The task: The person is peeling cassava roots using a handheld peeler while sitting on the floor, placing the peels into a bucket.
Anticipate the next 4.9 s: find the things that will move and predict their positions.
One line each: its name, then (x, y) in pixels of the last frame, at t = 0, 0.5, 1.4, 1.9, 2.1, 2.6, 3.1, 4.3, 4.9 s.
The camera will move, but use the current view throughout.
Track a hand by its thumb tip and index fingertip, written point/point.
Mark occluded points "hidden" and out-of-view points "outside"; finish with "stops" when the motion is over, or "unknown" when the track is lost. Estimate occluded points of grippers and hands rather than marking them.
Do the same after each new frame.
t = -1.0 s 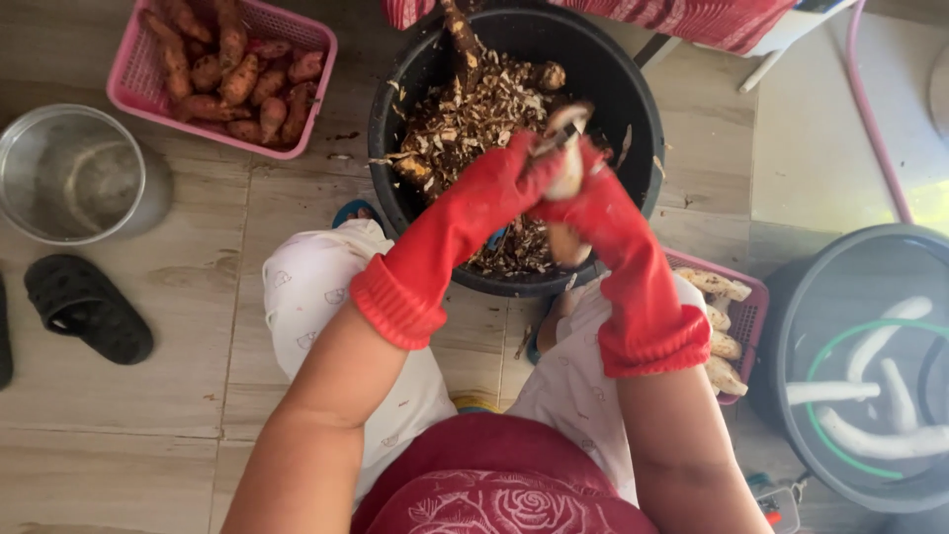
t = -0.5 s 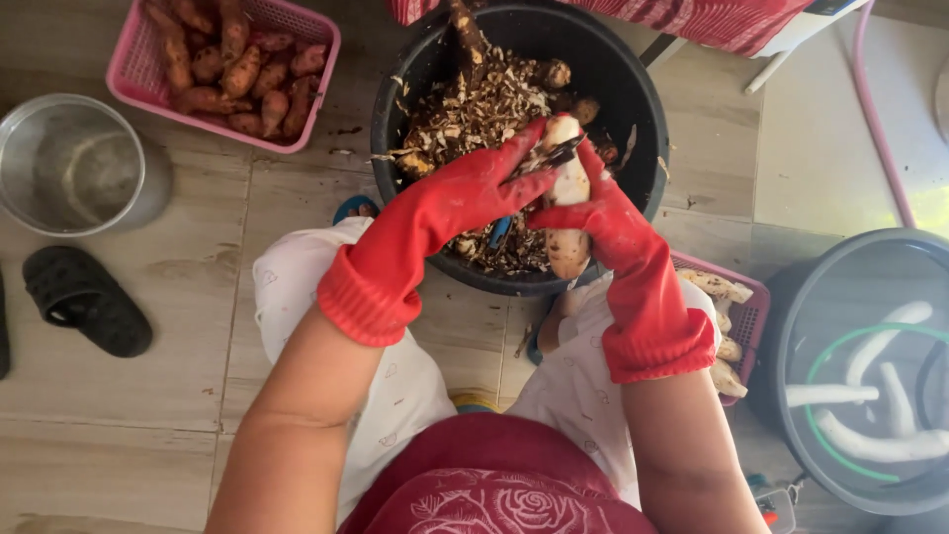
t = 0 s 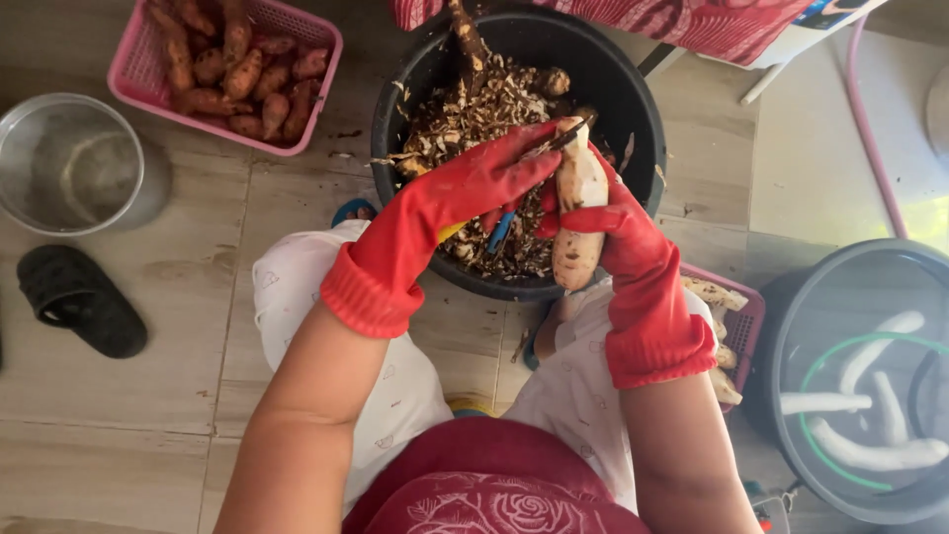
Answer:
peeled cassava root: (580, 203) (590, 205) (592, 186) (593, 192) (601, 185) (590, 182) (594, 183) (610, 175) (598, 165)
yellow-handled peeler: (528, 157) (538, 162) (569, 192) (557, 181) (564, 198) (551, 169) (561, 224) (566, 216) (568, 203)
left hand: (562, 153)/(565, 130) (578, 160)/(578, 113) (589, 209)/(582, 146) (591, 169)/(601, 139) (576, 218)/(577, 155) (559, 152)/(586, 152) (570, 241)/(575, 181) (575, 236)/(580, 187) (580, 223)/(573, 153)
right hand: (561, 221)/(576, 138) (637, 159)/(571, 165) (637, 126)/(586, 147) (624, 126)/(583, 145) (630, 131)/(597, 135) (619, 127)/(583, 120) (624, 132)/(599, 130) (661, 135)/(633, 136) (643, 138)/(615, 139)

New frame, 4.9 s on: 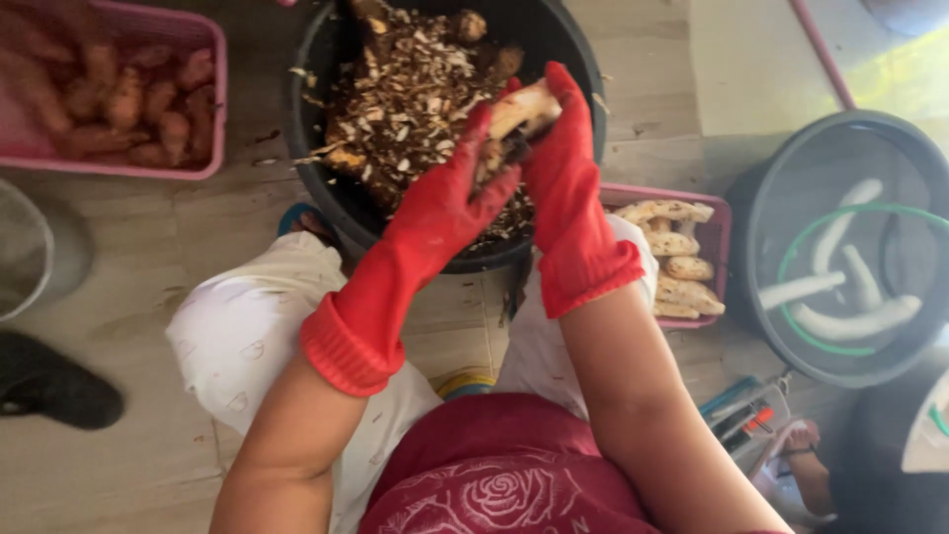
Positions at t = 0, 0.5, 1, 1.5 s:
peeled cassava root: (520, 114) (512, 128) (513, 131) (627, 239)
yellow-handled peeler: (491, 166) (488, 176) (472, 150) (399, 226)
left hand: (508, 186)/(484, 109) (503, 194)/(490, 118) (487, 159)/(477, 116) (412, 149)/(395, 125)
right hand: (560, 75)/(532, 82) (553, 104)/(539, 91) (543, 86)/(516, 92) (667, 204)/(635, 214)

